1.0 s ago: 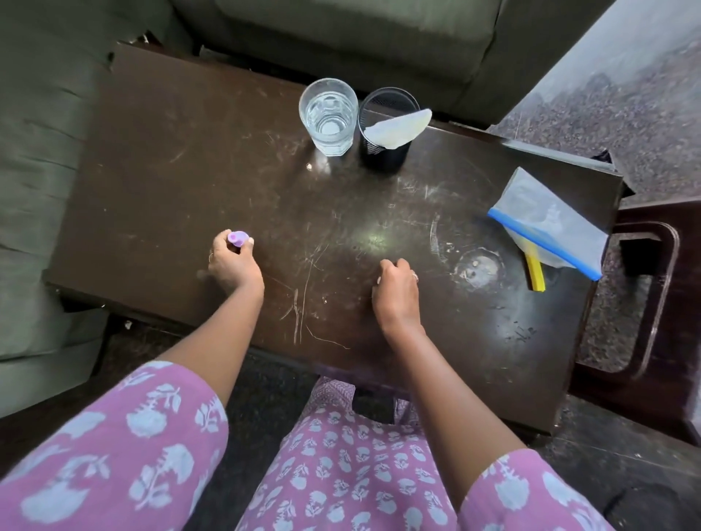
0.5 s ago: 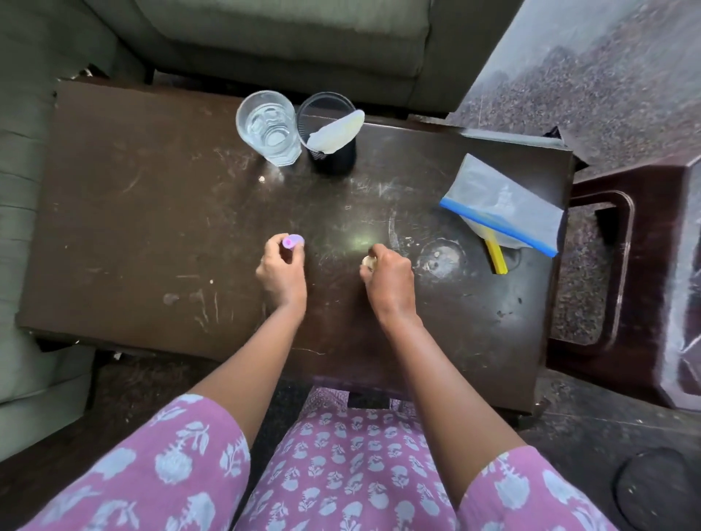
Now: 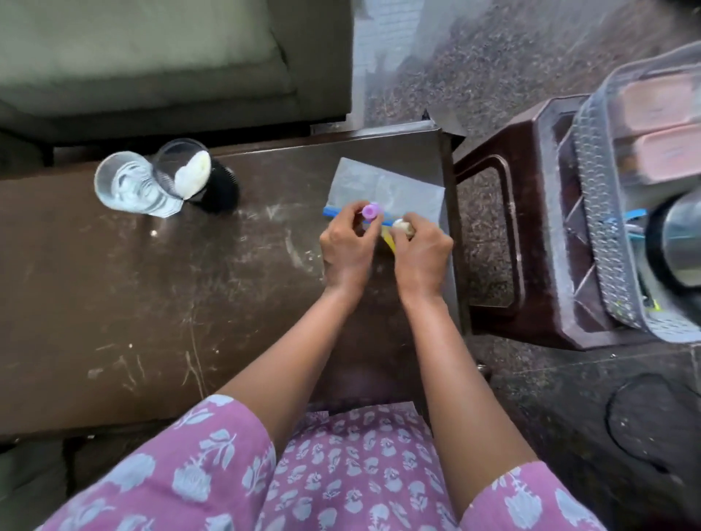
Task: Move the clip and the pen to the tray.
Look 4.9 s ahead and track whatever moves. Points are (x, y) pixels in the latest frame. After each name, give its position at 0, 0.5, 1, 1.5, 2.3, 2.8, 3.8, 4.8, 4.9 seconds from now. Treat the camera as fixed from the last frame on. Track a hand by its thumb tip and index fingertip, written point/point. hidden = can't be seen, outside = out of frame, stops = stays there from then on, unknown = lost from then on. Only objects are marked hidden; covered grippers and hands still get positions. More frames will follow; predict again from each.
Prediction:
small purple-capped bottle: (369, 215) (632, 159) hidden hidden (620, 190) stops
small cream bottle: (402, 228) (660, 195) (635, 195) stops
yellow sealing clip: (388, 238) (388, 238) (388, 238) (388, 238) (388, 238) (374, 245) (380, 250) (611, 173) (610, 171)
left hand: (377, 214)/(369, 208) (646, 156)/(635, 143) (633, 164)/(629, 172) (627, 178)/(635, 169) (381, 244)/(374, 242) (337, 261)/(339, 258) (366, 245)/(356, 239) (602, 130)/(603, 105) (598, 130)/(605, 99)
right hand: (403, 225)/(400, 228) (657, 194)/(663, 179) (650, 193)/(637, 185) (659, 197)/(653, 187) (413, 246)/(419, 244) (389, 262)/(391, 262) (415, 251)/(408, 253) (664, 200)/(659, 179) (666, 196)/(655, 177)

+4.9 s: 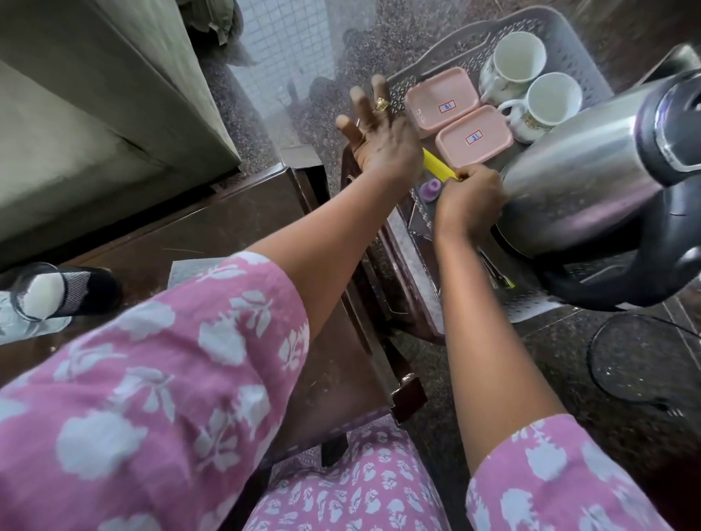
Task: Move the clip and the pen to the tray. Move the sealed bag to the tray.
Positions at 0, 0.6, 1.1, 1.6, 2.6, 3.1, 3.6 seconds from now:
yellow sealing clip: (437, 166) (416, 157) (437, 173) (437, 173) (437, 173) (437, 173) hidden
clear bag with blue seal: (194, 270) (194, 270) (194, 270) (199, 295) (314, 149) (477, 60) (470, 97)
left hand: (390, 142)/(394, 109) (398, 144)/(397, 121) (206, 265)/(190, 253) (170, 297)/(171, 299) (272, 172)/(263, 156) (434, 120)/(395, 86) (448, 149)/(430, 120)
right hand: (469, 184)/(462, 166) (423, 183)/(416, 170) (277, 257)/(274, 252) (256, 287)/(276, 292) (400, 139)/(404, 142) unknown

